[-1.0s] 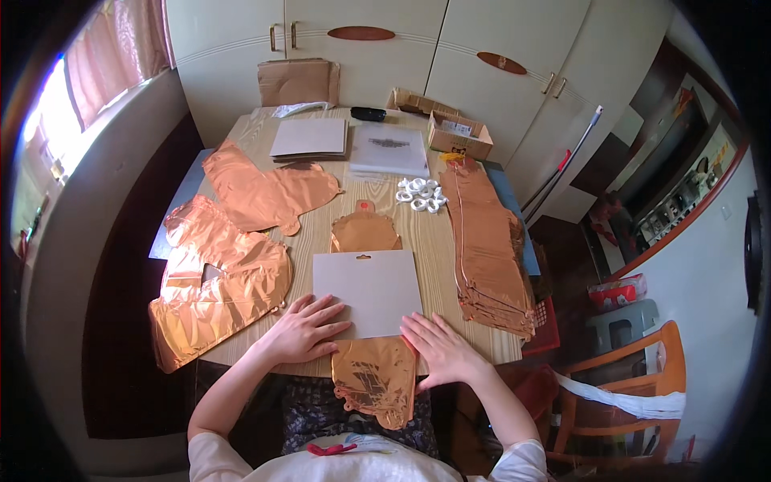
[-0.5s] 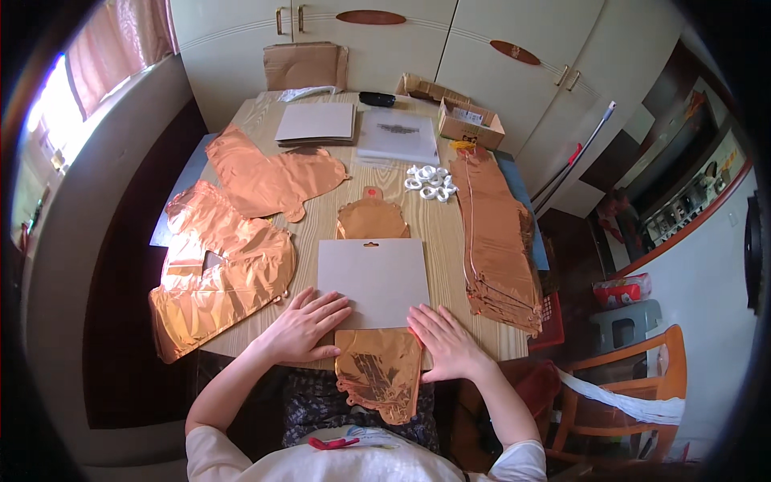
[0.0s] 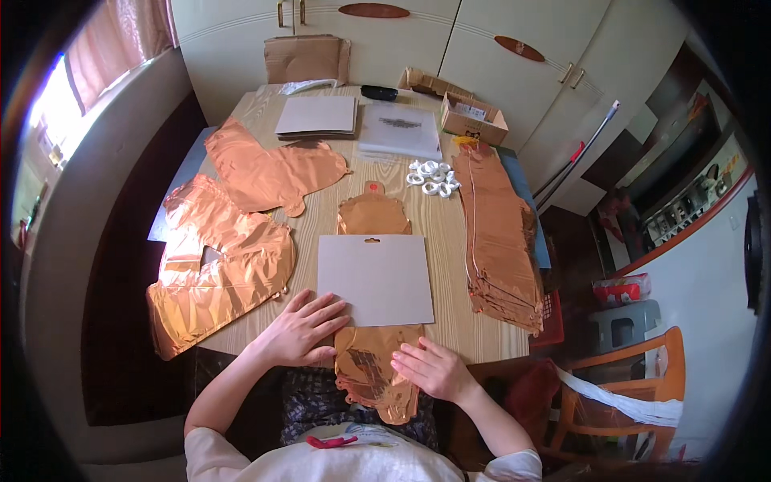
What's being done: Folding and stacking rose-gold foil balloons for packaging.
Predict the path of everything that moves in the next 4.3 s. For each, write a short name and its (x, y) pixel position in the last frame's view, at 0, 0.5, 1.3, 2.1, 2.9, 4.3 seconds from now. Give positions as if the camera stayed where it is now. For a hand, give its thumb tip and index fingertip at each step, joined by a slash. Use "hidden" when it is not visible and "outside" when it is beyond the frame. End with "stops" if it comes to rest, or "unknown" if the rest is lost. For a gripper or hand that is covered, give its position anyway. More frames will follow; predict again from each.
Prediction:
folded rose-gold foil balloon: (377, 330) (376, 338) (376, 338) (377, 342) (377, 288) (376, 280)
left hand: (338, 355)/(347, 316) (337, 369)/(345, 324) (329, 370)/(348, 326) (333, 348)/(346, 333) (345, 316)/(329, 311) (370, 351)/(368, 329)
right hand: (408, 371)/(397, 362) (405, 383)/(394, 370) (416, 368)/(412, 323) (416, 350)/(411, 333) (407, 319)/(418, 319) (410, 322)/(400, 306)

